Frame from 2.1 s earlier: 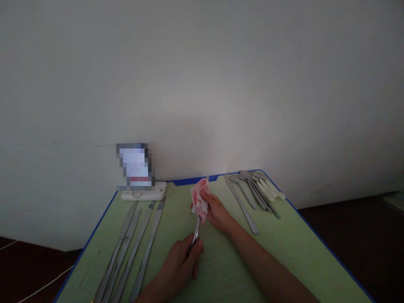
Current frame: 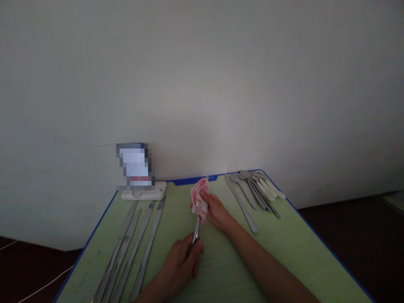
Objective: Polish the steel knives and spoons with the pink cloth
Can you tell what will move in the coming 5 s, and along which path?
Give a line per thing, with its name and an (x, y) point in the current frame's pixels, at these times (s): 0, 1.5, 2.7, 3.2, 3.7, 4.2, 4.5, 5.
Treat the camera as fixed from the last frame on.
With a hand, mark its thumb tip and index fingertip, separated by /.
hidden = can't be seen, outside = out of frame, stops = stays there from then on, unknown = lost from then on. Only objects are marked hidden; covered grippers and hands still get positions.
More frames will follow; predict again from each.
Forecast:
steel table knife: (198, 220) (194, 226) (194, 215) (192, 217) (197, 219) (191, 223) (196, 220) (197, 215)
pink and white cloth: (200, 199) (190, 208) (202, 191) (196, 198) (201, 197) (194, 208) (199, 199) (203, 198)
left hand: (203, 239)/(201, 254) (200, 235)/(199, 251) (189, 228)/(199, 248) (189, 228)/(197, 247) (200, 239)/(200, 253) (198, 233)/(198, 251) (193, 233)/(200, 252) (190, 228)/(204, 236)
right hand: (201, 191)/(197, 200) (192, 200)/(191, 216) (203, 186)/(199, 186) (199, 196)/(198, 198) (204, 188)/(200, 194) (199, 199)/(197, 205) (203, 191)/(198, 197) (204, 188)/(200, 196)

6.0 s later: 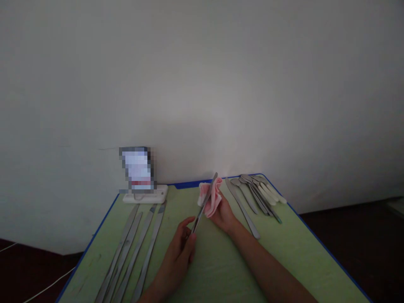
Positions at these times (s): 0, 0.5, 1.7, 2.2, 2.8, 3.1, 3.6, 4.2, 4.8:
steel table knife: (201, 212) (202, 214) (202, 214) (202, 215) (197, 221) (201, 221) (198, 223) (205, 222) (202, 225)
pink and white cloth: (211, 197) (211, 196) (210, 197) (210, 197) (203, 206) (208, 204) (203, 207) (210, 200) (208, 200)
left hand: (194, 231)/(194, 218) (197, 232)/(200, 226) (196, 233)/(203, 232) (197, 233)/(203, 235) (198, 237)/(198, 244) (201, 244)/(198, 248) (199, 250)/(204, 250) (201, 261)/(210, 268) (125, 172)/(119, 169)
right hand: (213, 186)/(206, 189) (213, 185)/(204, 189) (211, 186)/(203, 189) (211, 186)/(203, 189) (200, 200)/(199, 205) (207, 190)/(205, 198) (202, 197)/(200, 206) (211, 187)/(209, 193) (208, 188)/(208, 192)

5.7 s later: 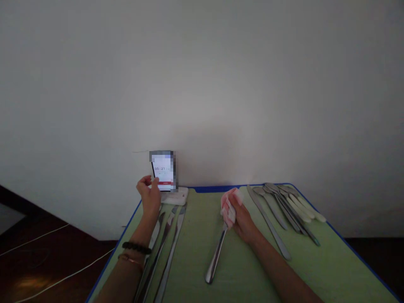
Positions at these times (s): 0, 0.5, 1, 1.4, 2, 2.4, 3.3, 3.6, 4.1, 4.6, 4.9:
steel table knife: (224, 232) (227, 208) (232, 191) (239, 192) (219, 182) (229, 194) (221, 196) (223, 194) (241, 190) (232, 173) (229, 173)
pink and white cloth: (230, 206) (238, 187) (259, 180) (285, 170) (218, 186) (273, 163) (250, 170) (232, 175) (255, 168) (222, 179) (221, 180)
left hand: (156, 177)/(151, 176) (209, 206)/(210, 219) (211, 204)/(195, 220) (209, 207)/(211, 216) (205, 203)/(203, 229) (214, 215)/(212, 230) (208, 214)/(205, 226) (219, 208)/(216, 223) (214, 223)/(223, 226) (210, 200)/(210, 214) (215, 210)/(214, 217)
right hand: (229, 194)/(228, 199) (246, 173)/(236, 180) unknown

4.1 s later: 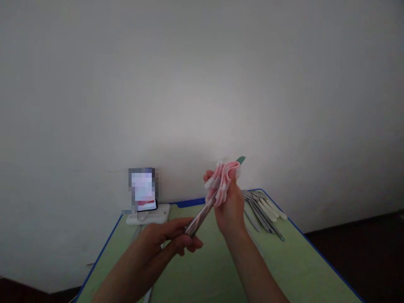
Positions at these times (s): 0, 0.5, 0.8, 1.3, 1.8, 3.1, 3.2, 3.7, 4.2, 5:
steel table knife: (212, 200) (205, 186) (203, 187) (215, 178) (204, 206) (201, 214) (201, 205) (204, 213) (192, 206) (197, 202)
pink and white cloth: (222, 180) (197, 192) (196, 193) (196, 190) (210, 184) (222, 183) (201, 188) (224, 182) (196, 192) (227, 183)
left hand: (191, 233)/(199, 235) (187, 213)/(188, 226) (192, 221)/(191, 229) (189, 208)/(189, 224) (197, 227)/(183, 254) (193, 228)/(181, 260) (200, 225)/(190, 252) (188, 239)/(173, 272) (188, 221)/(177, 251) (171, 218)/(172, 233)
right hand: (231, 167)/(212, 170) (204, 181)/(180, 193) (205, 180)/(179, 194) (201, 181)/(182, 189) (217, 171)/(202, 177) (233, 171)/(218, 168) (215, 174)/(197, 174) (230, 169)/(219, 169) (207, 177)/(191, 180) (238, 171)/(226, 174)

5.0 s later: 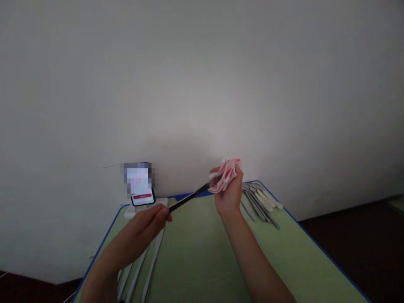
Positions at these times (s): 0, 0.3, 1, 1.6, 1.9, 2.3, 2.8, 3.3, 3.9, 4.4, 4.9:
steel table knife: (194, 194) (199, 194) (197, 185) (204, 180) (209, 185) (203, 183) (203, 178) (202, 183) (205, 180) (205, 181) (205, 188)
pink and white cloth: (225, 174) (231, 176) (195, 183) (196, 184) (219, 175) (202, 179) (196, 183) (198, 184) (200, 185) (200, 187) (208, 184)
left hand: (169, 210)/(170, 225) (171, 207)/(174, 222) (190, 205)/(188, 221) (188, 195)/(182, 216) (188, 195)/(186, 217) (190, 204)/(190, 215) (191, 204)/(190, 221) (193, 207)/(190, 219) (187, 207)/(186, 203) (188, 204)/(188, 198) (187, 206)/(187, 206)
right hand: (236, 162)/(224, 166) (243, 161)/(231, 167) (204, 169)/(183, 181) (205, 170)/(189, 186) (226, 163)/(208, 174) (209, 168)/(200, 181) (199, 176)/(195, 187) unknown

